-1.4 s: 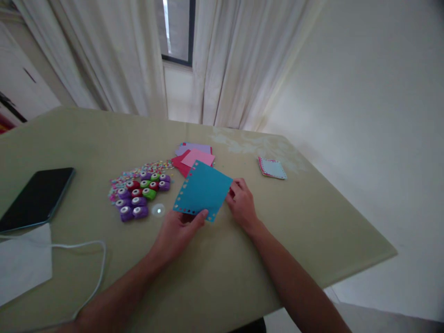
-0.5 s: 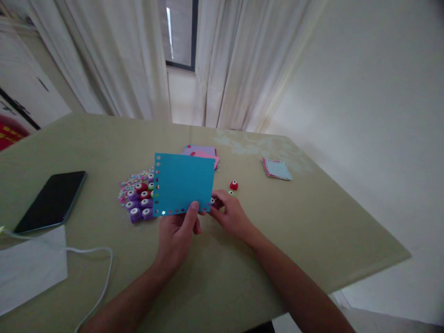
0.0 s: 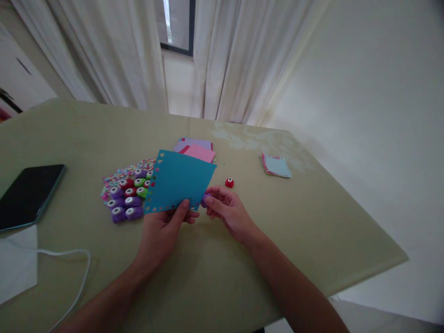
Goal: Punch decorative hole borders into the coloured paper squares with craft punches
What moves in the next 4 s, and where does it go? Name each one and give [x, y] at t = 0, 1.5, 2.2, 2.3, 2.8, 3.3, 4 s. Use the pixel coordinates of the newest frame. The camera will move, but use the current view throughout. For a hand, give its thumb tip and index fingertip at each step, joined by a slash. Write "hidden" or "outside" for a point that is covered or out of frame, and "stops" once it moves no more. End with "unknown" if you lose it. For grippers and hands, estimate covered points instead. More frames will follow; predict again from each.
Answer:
blue paper square: [179, 182] [181, 179] [182, 179] [183, 179] [194, 186] [198, 187] [198, 184]
purple craft punch: [206, 200] [203, 204] [205, 202] [205, 202] [201, 208] [205, 207] hidden
left hand: [191, 201]/[192, 210] [194, 200]/[194, 205] [194, 200]/[194, 203] [195, 200]/[194, 203] [192, 203]/[191, 214] [197, 207]/[195, 215] [198, 206]/[197, 217]
right hand: [204, 199]/[204, 196] [199, 208]/[202, 199] [200, 205]/[204, 197] [199, 207]/[203, 198] [197, 216]/[199, 206] [200, 207]/[206, 211] [198, 207]/[206, 215]

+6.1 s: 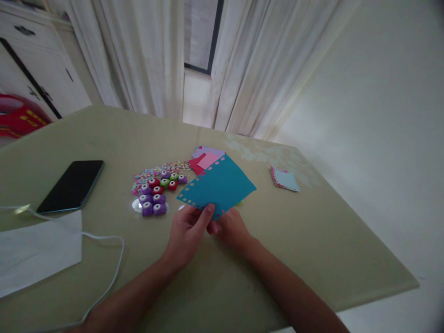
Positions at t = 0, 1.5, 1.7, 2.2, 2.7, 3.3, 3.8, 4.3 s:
blue paper square: [218, 186] [208, 184] [209, 187] [212, 188] [213, 190] [198, 179] [229, 203] [215, 192]
left hand: [215, 206]/[214, 218] [220, 209]/[215, 212] [221, 211]/[216, 214] [220, 210]/[218, 218] [223, 213]/[219, 215] [212, 198]/[211, 205] [216, 211]/[216, 220] [211, 208]/[215, 233]
right hand: [207, 219]/[208, 214] [222, 205]/[220, 204] [222, 204]/[221, 211] [218, 208]/[222, 215] [219, 206]/[219, 215] [220, 206]/[221, 202] [198, 203]/[193, 198] unknown

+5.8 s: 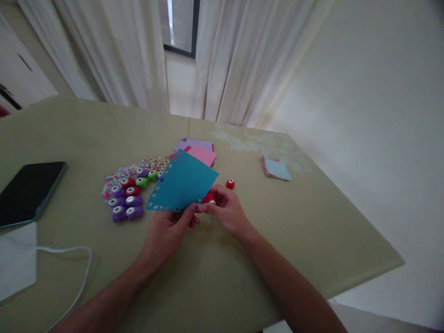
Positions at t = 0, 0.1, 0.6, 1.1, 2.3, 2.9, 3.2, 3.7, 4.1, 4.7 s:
blue paper square: [182, 183] [182, 183] [189, 184] [192, 185] [192, 187] [180, 184] [175, 182] [184, 186] [196, 190] [173, 182]
red craft punch: [209, 199] [209, 199] [208, 201] [209, 202] hidden [227, 181] [230, 185] [227, 185] hidden hidden
left hand: [199, 203]/[198, 210] [199, 204]/[198, 211] [202, 207]/[201, 211] [201, 206]/[199, 211] [203, 207]/[199, 213] [199, 201]/[195, 205] [194, 199]/[192, 203] [199, 204]/[197, 209] [204, 209]/[203, 216] [193, 199]/[191, 209]
right hand: [198, 208]/[204, 197] [198, 208]/[204, 199] [199, 205]/[207, 207] [203, 198]/[209, 206] [201, 199]/[211, 210] [225, 179]/[224, 178] [227, 181]/[226, 183] [226, 184]/[224, 184] [230, 185]/[227, 185] [208, 192]/[212, 176]

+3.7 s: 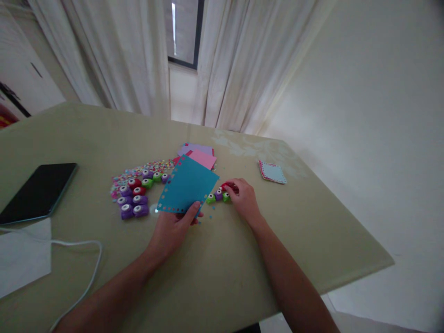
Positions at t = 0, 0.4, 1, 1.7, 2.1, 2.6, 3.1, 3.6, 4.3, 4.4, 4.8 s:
blue paper square: [187, 187] [198, 190] [177, 183] [199, 206] [208, 206] [184, 181] [183, 180] [185, 184] stops
purple craft punch: [166, 179] [166, 179] [166, 179] [166, 179] [173, 189] [218, 196] [211, 203] stops
left hand: [201, 203]/[198, 208] [205, 207]/[204, 215] [195, 198]/[193, 208] [205, 222]/[202, 231] [206, 217]/[210, 222] [199, 199]/[201, 204] [196, 198]/[191, 214] [199, 202]/[193, 217] [199, 204]/[194, 213] [199, 204]/[195, 213] [199, 204]/[194, 216]
right hand: [226, 186]/[224, 186] [229, 187]/[226, 188] [208, 193]/[212, 179] [183, 200]/[182, 188] [169, 191]/[165, 185] [213, 196]/[210, 192] [208, 200]/[206, 199] [205, 207]/[207, 204] stops

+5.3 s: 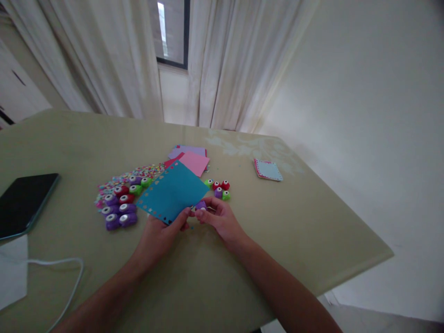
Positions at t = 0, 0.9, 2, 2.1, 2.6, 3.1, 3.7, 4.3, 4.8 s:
blue paper square: [173, 192] [181, 192] [187, 188] [186, 187] [188, 187] [189, 189] [188, 190] [186, 191] [181, 192]
right hand: [195, 212]/[199, 207] [190, 219]/[201, 217] [203, 203]/[205, 205] [202, 204]/[204, 205] [201, 207]/[205, 210] [203, 205]/[207, 207] [200, 208]/[205, 212] [194, 214]/[198, 214] [199, 212]/[198, 214]

